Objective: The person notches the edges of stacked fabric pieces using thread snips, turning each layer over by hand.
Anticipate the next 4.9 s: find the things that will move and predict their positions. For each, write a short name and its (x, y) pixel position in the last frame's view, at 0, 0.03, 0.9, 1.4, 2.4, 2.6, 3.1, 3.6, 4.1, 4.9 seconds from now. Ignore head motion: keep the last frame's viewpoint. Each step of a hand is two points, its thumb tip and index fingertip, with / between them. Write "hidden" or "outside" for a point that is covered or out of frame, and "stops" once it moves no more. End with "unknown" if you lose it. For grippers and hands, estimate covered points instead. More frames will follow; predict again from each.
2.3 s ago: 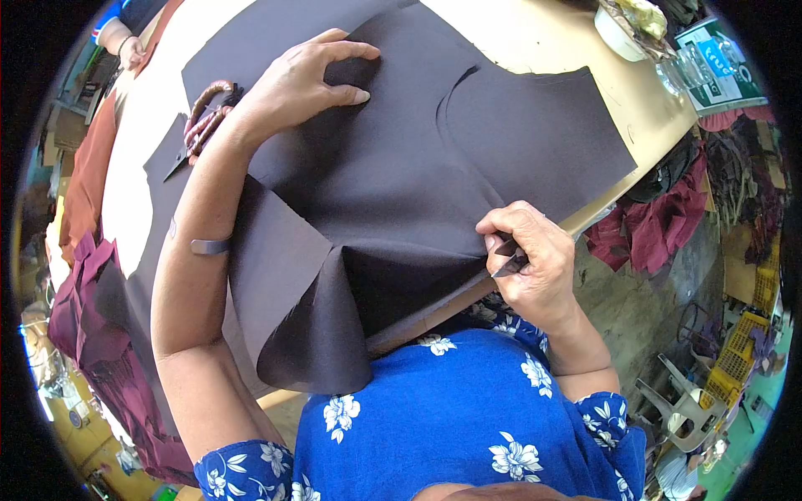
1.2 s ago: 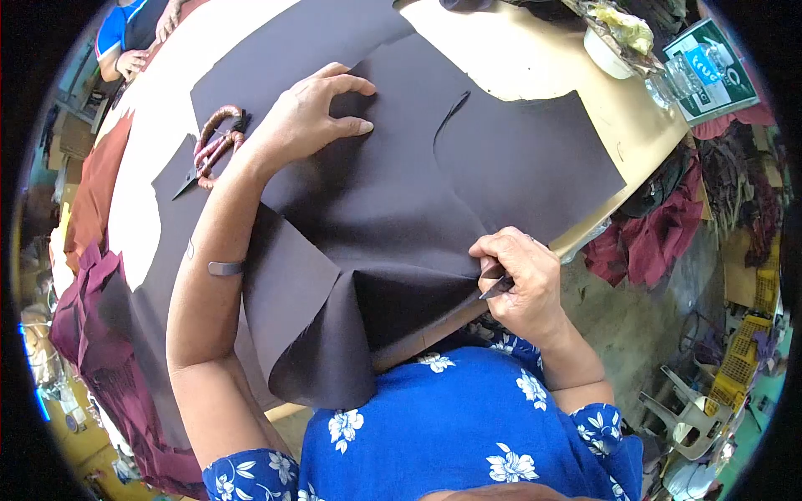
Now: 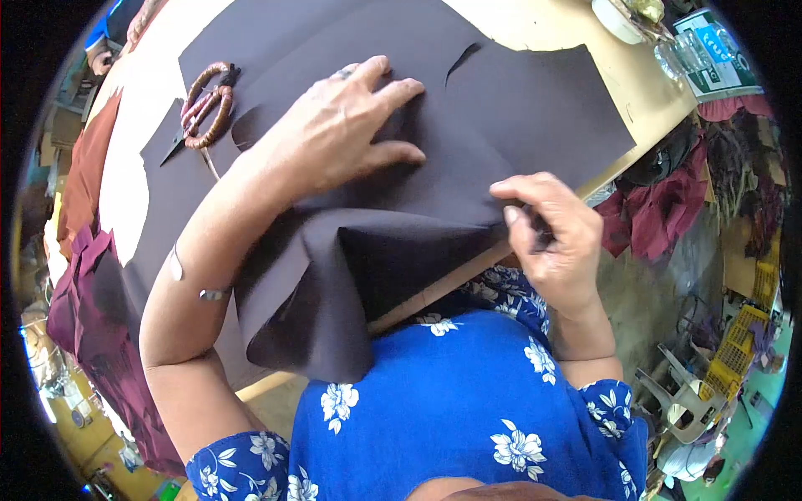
black thread snips: (539, 230) (548, 230) (539, 227) (540, 220) (549, 229) (544, 225) (572, 243) (538, 237) (511, 228) (480, 164)
dark brown fabric panel: (363, 207) (363, 209) (365, 217) (365, 222) (375, 194) (378, 187) (365, 204) (369, 193) (363, 170) (340, 173)
left hand: (403, 142)/(412, 81) (409, 154)/(414, 83) (417, 203)/(442, 135) (414, 193)/(459, 157) (395, 284)/(381, 257) (385, 279)/(370, 257) (412, 318)/(392, 284) (423, 208)/(427, 180) (356, 60)/(326, 30) (290, 62)/(273, 24)
right hand: (516, 222)/(504, 189) (518, 219)/(507, 187) (514, 217)/(503, 189) (525, 235)/(502, 194) (527, 219)/(513, 187) (524, 208)/(518, 182) (549, 221)/(533, 181) (518, 216)/(522, 197) (502, 219)/(505, 172) (466, 157)/(469, 102)

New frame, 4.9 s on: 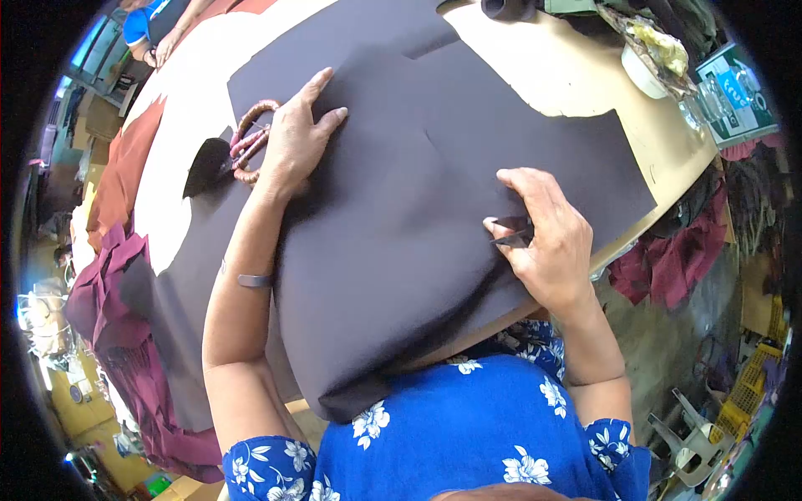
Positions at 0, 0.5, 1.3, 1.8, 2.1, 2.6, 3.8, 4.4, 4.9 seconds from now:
black thread snips: (514, 233) (509, 241) (515, 240) (504, 253) (504, 255) (520, 249) (563, 231) (549, 235) (562, 205)
dark brown fabric panel: (388, 228) (390, 228) (388, 226) (385, 232) (383, 233) (398, 242) (440, 272) stops
left hand: (343, 111)/(327, 70) (342, 108)/(331, 84) (362, 114)/(358, 91) (362, 115)/(360, 91) (359, 114)/(358, 88) (459, 257)/(483, 237) (527, 211)/(512, 201) (528, 215)/(516, 208) (529, 212)/(519, 204)
right hand: (502, 224)/(509, 176) (501, 233)/(497, 183) (516, 235)/(505, 184) (508, 237)/(494, 209) (507, 242)/(500, 224) (525, 237)/(512, 209) (584, 207)/(537, 220) (560, 214)/(533, 241) (546, 215)/(543, 196)

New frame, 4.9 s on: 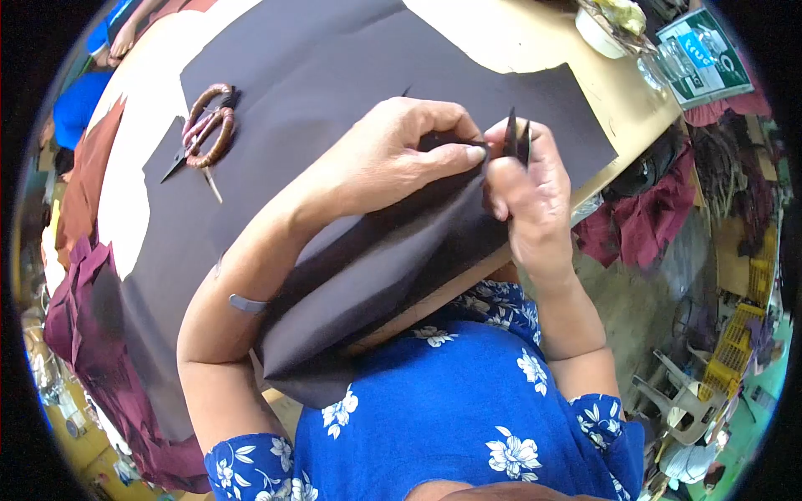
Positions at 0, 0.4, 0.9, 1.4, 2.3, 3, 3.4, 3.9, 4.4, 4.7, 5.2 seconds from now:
black thread snips: (516, 145) (485, 210) (484, 208) (396, 128) (350, 119) (132, 238) (140, 270) (146, 264) (175, 270) (191, 292) (200, 295)
dark brown fabric panel: (388, 232) (349, 217) (337, 216) (333, 229) (317, 261) (221, 334) (212, 341) (218, 338) (222, 329) (215, 322) (217, 320)
left hand: (482, 156)/(471, 152) (287, 151)/(265, 135) (287, 148)/(269, 126) (289, 141)/(280, 123) (278, 164)/(296, 154) (150, 289)/(159, 269) (153, 314)/(152, 303) (159, 309)/(159, 295) (166, 306)/(169, 299) (158, 303)/(166, 296) (172, 301)/(174, 304)
right hand: (500, 156)/(496, 140) (490, 218)/(477, 187) (493, 210)/(483, 185) (357, 148)/(360, 129) (306, 150)/(323, 136) (147, 268)/(137, 259) (142, 299)/(145, 283) (146, 286)/(152, 290) (180, 298)/(176, 289) (190, 305)/(176, 299) (199, 307)/(182, 301)

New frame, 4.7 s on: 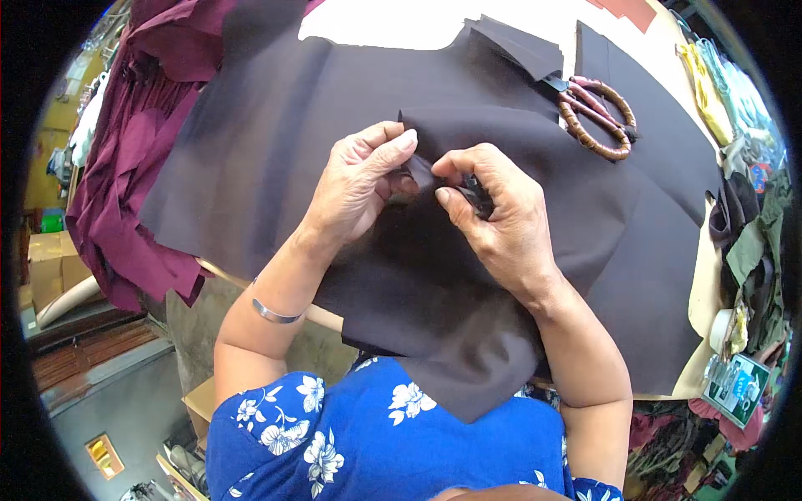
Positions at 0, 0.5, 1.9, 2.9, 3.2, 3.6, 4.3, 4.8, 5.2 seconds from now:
black thread snips: (476, 195) (477, 209) (466, 213) (508, 164) (581, 169) (587, 124) (567, 90) (549, 91) (551, 92)
dark brown fabric panel: (464, 250) (468, 257) (462, 264) (458, 257) (461, 237) (459, 170) (437, 173) (416, 176) (402, 188)
dark brown fabric panel: hidden hidden hidden (431, 254) (394, 228) (240, 165) (262, 152) (256, 141) (246, 142)
left hand: (402, 132)/(414, 140) (413, 153)/(408, 156) (441, 180)/(433, 125) (438, 153)/(430, 108) (378, 153)/(380, 125) (173, 107)/(193, 74) (232, 95)/(232, 71) (207, 126)/(215, 106) (202, 122)/(218, 99)
right hand: (445, 194)/(443, 169) (445, 206)/(444, 179) (434, 198)/(443, 158) (464, 153)/(458, 154) (516, 143)/(509, 153) (581, 115)/(583, 122) (556, 91)/(573, 91) (561, 100)/(562, 91) (558, 104)/(563, 93)

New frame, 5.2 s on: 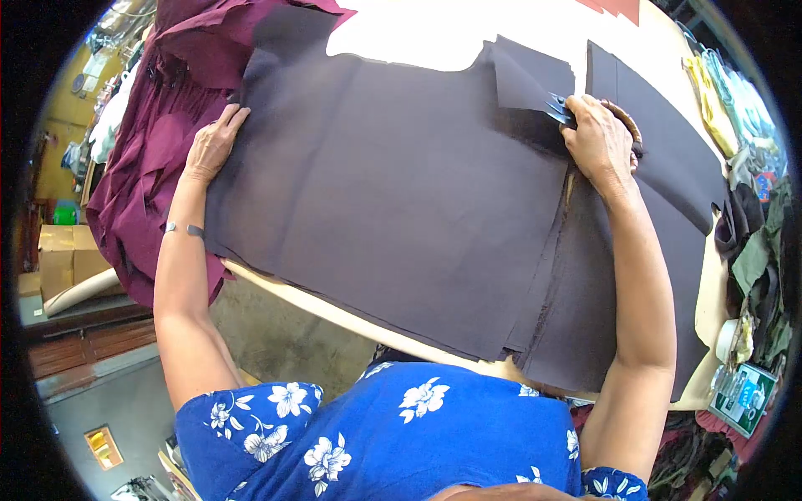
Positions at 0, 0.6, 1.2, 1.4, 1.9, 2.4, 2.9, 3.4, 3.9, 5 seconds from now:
black thread snips: (560, 110) (565, 98) (608, 128) (645, 145) (626, 157) (641, 377) (639, 385) (641, 379) (636, 378) (622, 390)
large scissors with wrapped handles: (618, 127) (618, 127) (601, 114) (633, 122) (629, 159) (629, 150) stops
dark brown fabric panel: (420, 200) (430, 212) (453, 210) stops
dark brown fabric panel: (269, 150) (291, 133) stops
dark brown fabric panel: (608, 288) (608, 288) (608, 288) (608, 288) (608, 288) (608, 288) (608, 288) (608, 288) (608, 288) (599, 274)
left hand: (227, 128)/(243, 107) (497, 143)/(506, 123) (526, 127)/(520, 96) (529, 111)/(530, 78) (535, 101)/(551, 81) (524, 105)/(538, 87) (519, 100)/(532, 82) (521, 102)/(534, 82) (515, 102)/(532, 82) (579, 333)/(594, 320)
right hand: (567, 122)/(571, 111) (563, 100)/(570, 97) (616, 139)/(619, 119) (641, 148)/(644, 126) (639, 169)/(633, 136) (644, 370)/(654, 360) (645, 372)/(653, 364) (648, 365)/(654, 359) (640, 371)/(650, 362) (630, 370)/(640, 363)

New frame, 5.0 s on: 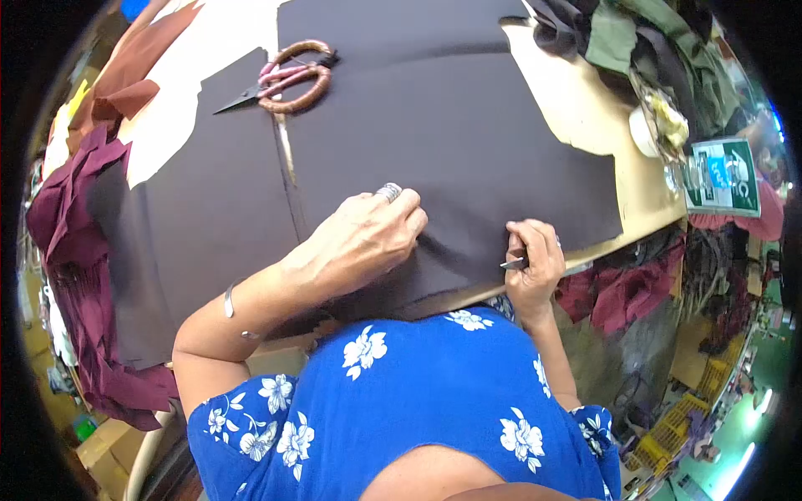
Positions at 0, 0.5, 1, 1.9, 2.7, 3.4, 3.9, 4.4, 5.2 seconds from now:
black thread snips: (516, 262) (521, 249) (502, 237) (506, 237) (536, 198) (530, 269) (535, 256) (611, 273) (574, 233)
large scissors with wrapped handles: (283, 83) (283, 83) (283, 83) (283, 83) (283, 83) (283, 83) (283, 83) (283, 83) (284, 117)
dark brown fabric panel: (439, 169) (439, 165) (428, 159) (439, 150) (438, 134) (434, 157) (431, 154) (433, 197) (437, 225)
left hand: (401, 244)/(403, 224) (368, 172)/(370, 169) (368, 172)/(370, 167) (378, 165)/(379, 158) (387, 208)/(394, 191) (394, 248)/(404, 240) (391, 240)/(410, 223) (364, 269)/(413, 235) (250, 121)/(260, 93)
right hand: (513, 236)/(514, 224) (498, 225)/(537, 188) (482, 214)/(500, 180) (486, 217)/(504, 187) (535, 180)/(535, 148) (516, 240)/(547, 210) (545, 237)/(549, 195) (586, 271)/(580, 242) (559, 233)/(555, 216)

